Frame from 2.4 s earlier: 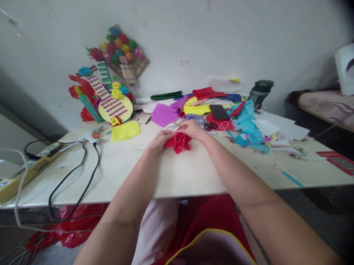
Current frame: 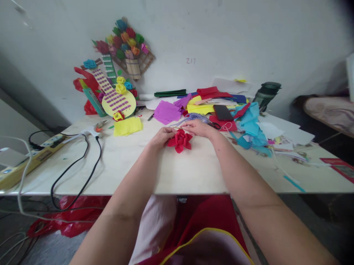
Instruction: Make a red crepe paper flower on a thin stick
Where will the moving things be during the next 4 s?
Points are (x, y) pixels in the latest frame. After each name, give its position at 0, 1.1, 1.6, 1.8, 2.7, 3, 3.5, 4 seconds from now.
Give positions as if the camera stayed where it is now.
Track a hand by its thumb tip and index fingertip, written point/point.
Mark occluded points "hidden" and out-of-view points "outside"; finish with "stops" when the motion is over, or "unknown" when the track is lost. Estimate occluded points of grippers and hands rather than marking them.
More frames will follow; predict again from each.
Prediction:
left hand: (179, 134)/(178, 134) (176, 133)/(177, 130) (174, 131)/(176, 130) stops

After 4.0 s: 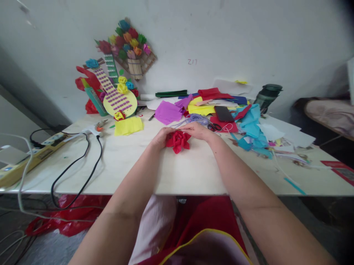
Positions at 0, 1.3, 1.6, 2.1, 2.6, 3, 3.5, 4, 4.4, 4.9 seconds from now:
right hand: (182, 131)/(176, 131) (181, 130)/(177, 132) (180, 130)/(179, 133) (181, 131)/(178, 132) (181, 131)/(180, 131) (182, 129)/(184, 134) (182, 130)/(183, 133) (183, 130)/(182, 131) stops

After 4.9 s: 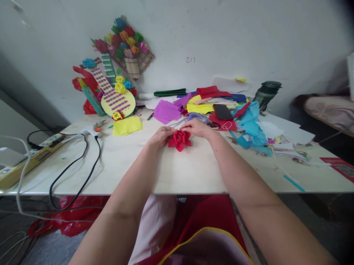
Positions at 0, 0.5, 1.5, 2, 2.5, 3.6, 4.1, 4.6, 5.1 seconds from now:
red crepe paper flower: (180, 139) (180, 139) (176, 132) (176, 132) (177, 133) (176, 138) (176, 137) (177, 136) (179, 139)
thin wooden stick: (180, 129) (181, 129) (190, 118) (191, 119) (190, 121) (180, 129) stops
left hand: (178, 132)/(176, 133) (179, 131)/(177, 134) (173, 123)/(171, 128) (174, 123)/(169, 129) (175, 125)/(171, 130) (176, 128)/(173, 132) (176, 135)/(174, 129) (177, 135)/(175, 125) (179, 138)/(178, 129)
right hand: (182, 130)/(179, 130) (188, 132)/(179, 131) (181, 127)/(177, 124) (181, 126)/(177, 126) (183, 129)/(177, 123) (180, 131)/(175, 131) (179, 129)/(174, 129) (180, 129)/(175, 128) (181, 131)/(181, 135)

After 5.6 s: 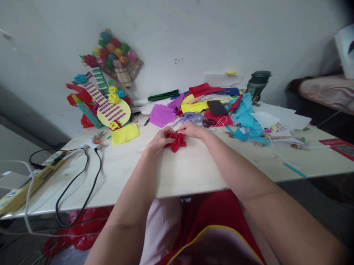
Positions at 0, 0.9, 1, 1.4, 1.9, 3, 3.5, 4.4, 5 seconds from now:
red crepe paper flower: (176, 141) (177, 140) (176, 141) (176, 141) (177, 140) (177, 140) (176, 138) (174, 137) (171, 132)
thin wooden stick: (178, 131) (177, 130) (177, 132) (177, 131) (178, 132) (178, 131) (178, 129) (180, 129) (179, 122)
left hand: (176, 141)/(174, 134) (176, 138)/(172, 132) (176, 139)/(173, 133) (176, 139)/(173, 133) (177, 139)/(173, 133) (176, 139)/(173, 130) (176, 138)/(173, 132) (174, 136)/(170, 130) (169, 130)/(164, 128)
right hand: (178, 133)/(177, 137) (179, 132)/(174, 132) (180, 133)/(176, 133) (177, 132)/(175, 135) (179, 132)/(175, 134) (177, 132)/(176, 132) (177, 131)/(177, 132) (179, 129)/(181, 130) (177, 126)/(178, 127)

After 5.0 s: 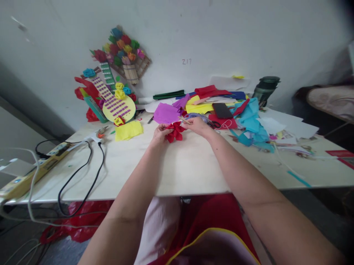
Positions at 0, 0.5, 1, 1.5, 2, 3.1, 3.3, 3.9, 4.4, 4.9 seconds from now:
red crepe paper flower: (175, 132) (177, 133) (177, 131) (180, 131) (181, 134) (180, 133) (179, 135) (177, 138) stops
thin wooden stick: (184, 122) (182, 118) (182, 120) (184, 117) (182, 120) (183, 122) (181, 124) (180, 127) stops
left hand: (173, 130)/(168, 127) (177, 131)/(170, 128) (175, 130)/(169, 128) (178, 132)/(174, 125) (180, 135)/(175, 118) (179, 134)/(171, 115) (175, 127)/(174, 119) (176, 129)/(174, 130) stops
right hand: (181, 126)/(182, 127) (183, 125)/(184, 127) (182, 123)/(183, 127) (183, 122)/(184, 125) (181, 123)/(184, 126) (181, 124)/(179, 124) (182, 126)/(178, 125) (180, 129)/(173, 128) (180, 129)/(174, 129) (179, 129)/(176, 131)

